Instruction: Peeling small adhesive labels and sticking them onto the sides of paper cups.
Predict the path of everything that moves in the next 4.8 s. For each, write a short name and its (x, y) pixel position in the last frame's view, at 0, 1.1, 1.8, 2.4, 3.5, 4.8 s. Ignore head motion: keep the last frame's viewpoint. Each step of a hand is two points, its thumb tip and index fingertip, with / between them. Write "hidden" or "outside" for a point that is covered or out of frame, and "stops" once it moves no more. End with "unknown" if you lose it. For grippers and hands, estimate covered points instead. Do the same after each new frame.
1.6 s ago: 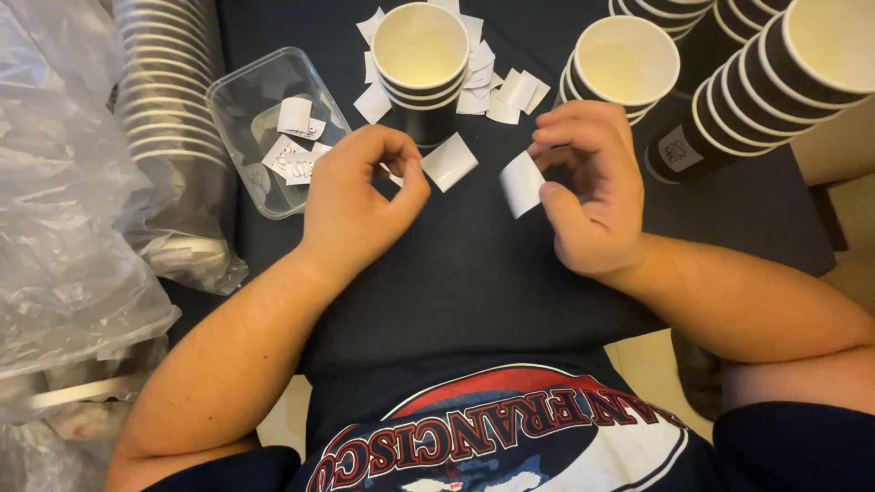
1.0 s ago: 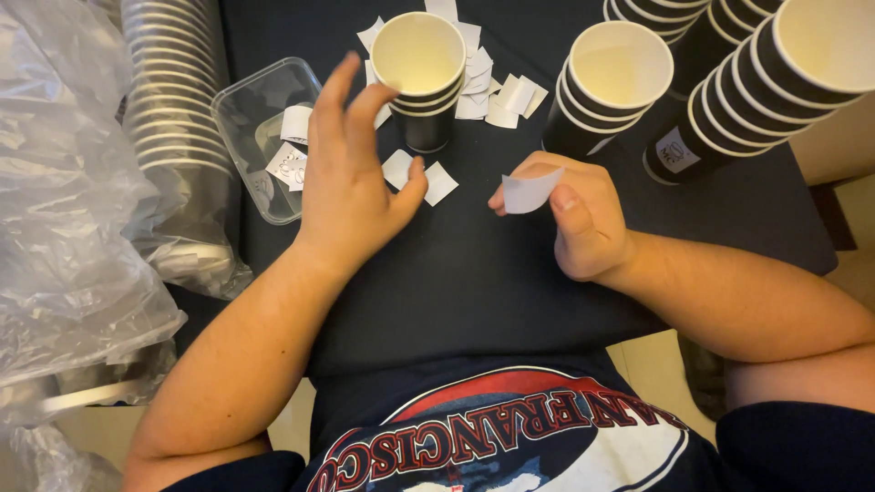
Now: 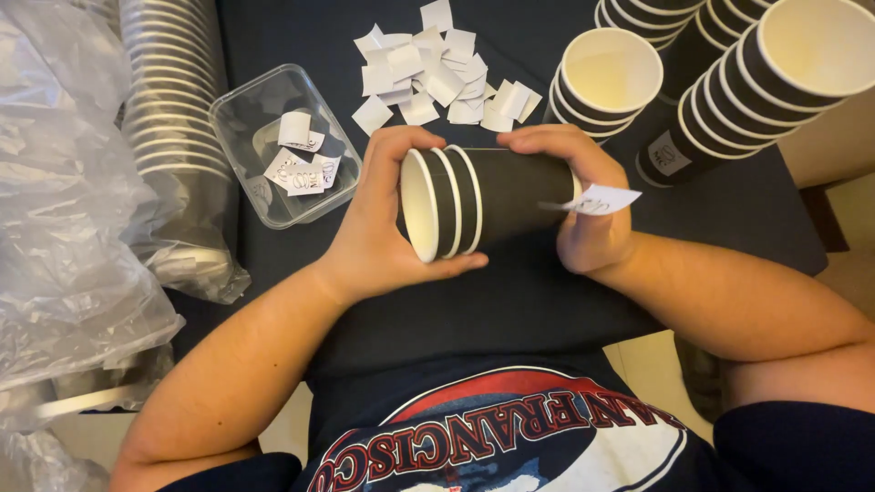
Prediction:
black paper cup: (520, 198) (528, 205) (503, 195) (546, 159) (522, 190) (445, 185)
two nested black paper cups: (433, 204) (438, 216) (421, 205) (369, 115) (419, 93) (419, 93)
white MC logo sticker: (602, 201) (528, 298) (563, 238) (642, 233) (698, 156) (591, 194)
left hand: (480, 262)/(435, 147) (489, 258)/(438, 166) (427, 208)/(432, 170) (404, 134)/(321, 64) (446, 222)/(438, 131) (414, 201)/(445, 130)
right hand: (611, 214)/(518, 150) (560, 280)/(530, 154) (519, 196)/(510, 153) (605, 196)/(579, 127) (665, 164)/(548, 144) (637, 188)/(574, 170)

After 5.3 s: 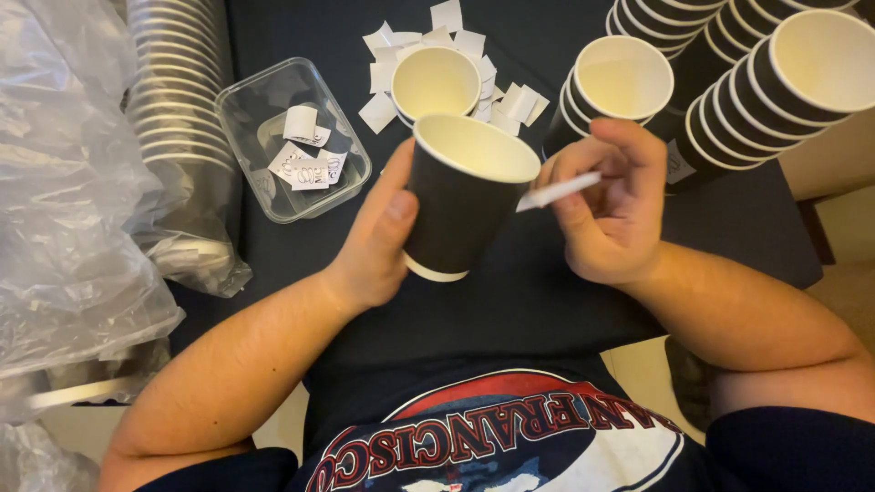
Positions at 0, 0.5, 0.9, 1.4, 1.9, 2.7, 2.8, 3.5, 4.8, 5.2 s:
black paper cup: (461, 195) (451, 186) (476, 191) (477, 185) (480, 184) (489, 187) (491, 189) (478, 187) stops
white MC logo sticker: (558, 191) (557, 227) (521, 227) (518, 222) (519, 221) (526, 219) (527, 220) (513, 219) (512, 224) (506, 224)
left hand: (406, 191)/(453, 125) (401, 176)/(463, 147) (446, 199)/(475, 140) (469, 210)/(463, 133) (484, 226)/(449, 129) (488, 239)/(449, 138) (490, 242)/(451, 141) (472, 223)/(450, 130) (474, 222)/(449, 129) (446, 210)/(455, 133)
right hand: (562, 195)/(602, 125) (577, 203)/(567, 185) (535, 212)/(558, 197) (530, 209)/(558, 198) (528, 206)/(557, 199) (502, 235)/(557, 174) (499, 240)/(556, 173) (491, 242)/(539, 171) (488, 255)/(529, 164) (505, 239)/(531, 170)

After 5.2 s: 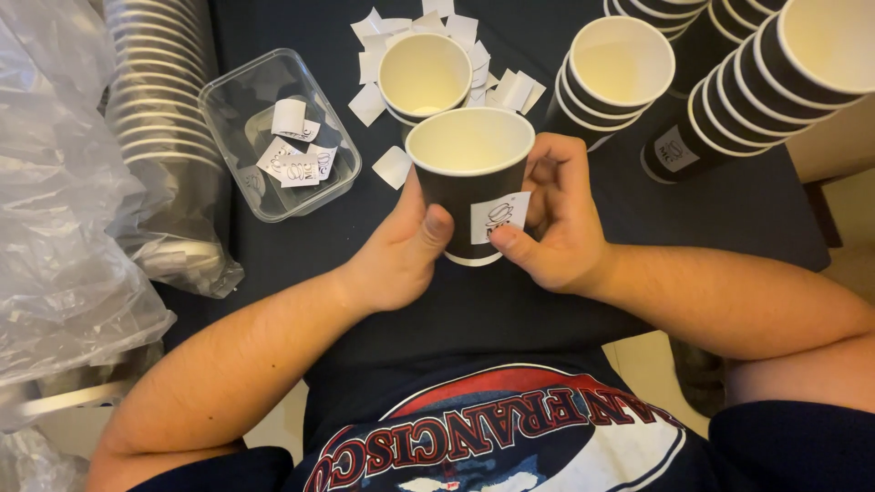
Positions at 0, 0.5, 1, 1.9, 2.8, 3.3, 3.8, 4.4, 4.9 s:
black paper cup: (470, 184) (491, 198) (484, 199) (664, 28) (622, 64) stops
white MC logo sticker: (499, 217) (506, 247) (500, 239) (600, 63) hidden hidden hidden hidden hidden
white MC logo sticker: (297, 168) (297, 168) (297, 168) hidden (307, 159) (459, 187) (490, 214) (484, 228) (484, 238)
left hand: (436, 205)/(445, 124) (472, 241)/(462, 138) (447, 221)/(467, 137) (295, 109)/(276, 16) (292, 166)/(299, 170) (446, 196)/(441, 176) (473, 215)/(476, 199) (473, 220)/(480, 222) (473, 228)/(481, 232)
right hand: (498, 233)/(524, 161) (526, 243)/(526, 166) (552, 195)/(525, 193) (606, 64)/outside (516, 200)/(538, 157) (476, 230)/(483, 160) (484, 222)/(498, 208) (487, 239)/(488, 233) (493, 251)/(489, 252)

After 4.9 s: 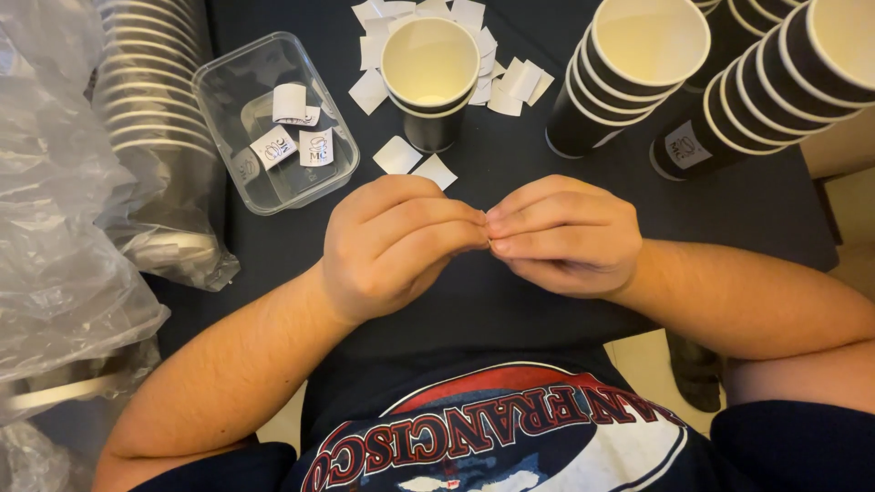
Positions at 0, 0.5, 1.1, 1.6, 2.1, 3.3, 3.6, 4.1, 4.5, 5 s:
white MC logo sticker: (488, 235) (489, 240) (489, 239) (486, 233) (487, 234) (485, 234) (484, 232) (496, 264) (492, 275) (491, 277)
left hand: (478, 226)/(487, 230) (465, 230)/(486, 237) (483, 232)/(495, 233) (488, 232)/(490, 229) (472, 237)/(476, 240) (481, 235)/(480, 231) (479, 235)/(475, 226) (489, 237)/(491, 224) (493, 244)/(496, 237) (497, 249)/(498, 242)

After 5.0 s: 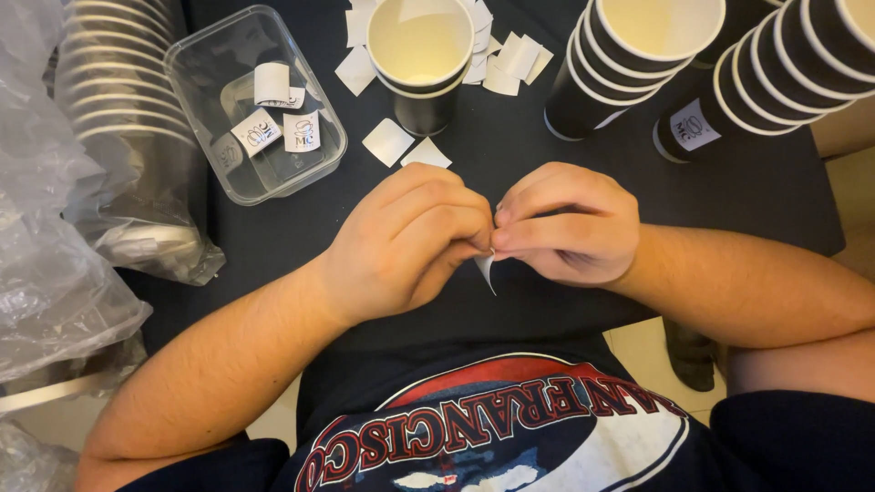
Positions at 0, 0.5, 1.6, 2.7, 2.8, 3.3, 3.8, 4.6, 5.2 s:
two nested black paper cups: (421, 59) (421, 59) (430, 54) (387, 159) (388, 152) (361, 143) (391, 154) (473, 293) (407, 111)
white MC logo sticker: (487, 271) (526, 182) (463, 161) (512, 176) (512, 174) (515, 163) (523, 127) (535, 140) (561, 113)
white sticker backing paper: hidden (481, 196) (450, 193) stops
left hand: (494, 243)/(494, 235) (446, 205)/(444, 200) (434, 144)/(358, 31) (362, 166)/(420, 70) (367, 159)/(411, 86) (277, 129)/(414, 102) (278, 101)/(404, 73) (436, 368)/(510, 254) (394, 173)/(402, 90)
right hand: (496, 240)/(496, 242) (560, 170)/(565, 176) (478, 146)/(473, 144) (530, 173)/(525, 156) (530, 172)/(525, 155) (529, 157)/(521, 137) (547, 141)/(551, 127) (555, 139)/(559, 126) (580, 133)/(581, 118)

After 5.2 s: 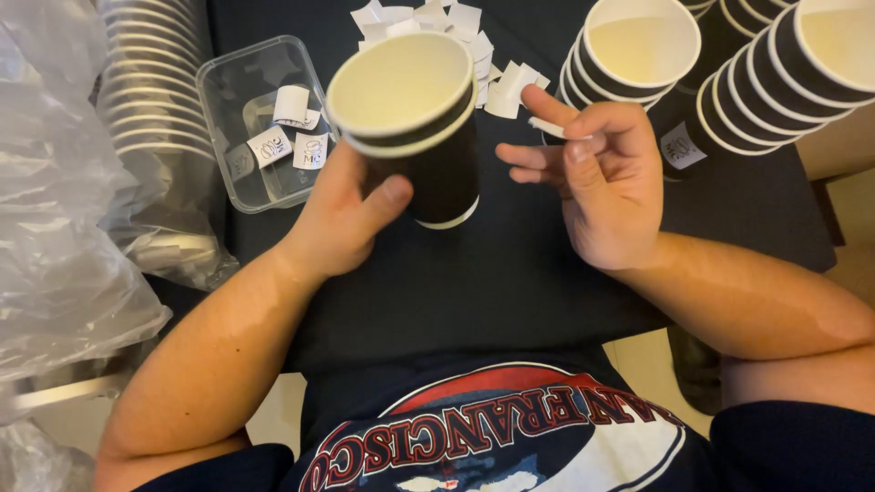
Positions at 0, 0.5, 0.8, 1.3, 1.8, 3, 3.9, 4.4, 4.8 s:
two nested black paper cups: (414, 127) (441, 128) (444, 132) (447, 135) (448, 134) (452, 136) (465, 153) (463, 162) (458, 162)
white MC logo sticker: (555, 130) (504, 172) (492, 181) (489, 186) (490, 185) (502, 178) (495, 203) (489, 203) (478, 196)
left hand: (402, 183)/(411, 109) (441, 173)/(429, 108) (447, 178)/(431, 106) (460, 189)/(426, 99) (464, 195)/(424, 99) (475, 201)/(427, 114) (476, 217)/(443, 119) (458, 207)/(456, 138) (446, 198)/(462, 133)
right hand: (573, 148)/(575, 134) (514, 181)/(524, 151) (498, 185)/(505, 159) (496, 188)/(500, 167) (490, 190)/(498, 166) (467, 210)/(519, 153) (519, 183)/(543, 168) (509, 206)/(538, 156) (532, 204)/(532, 156)

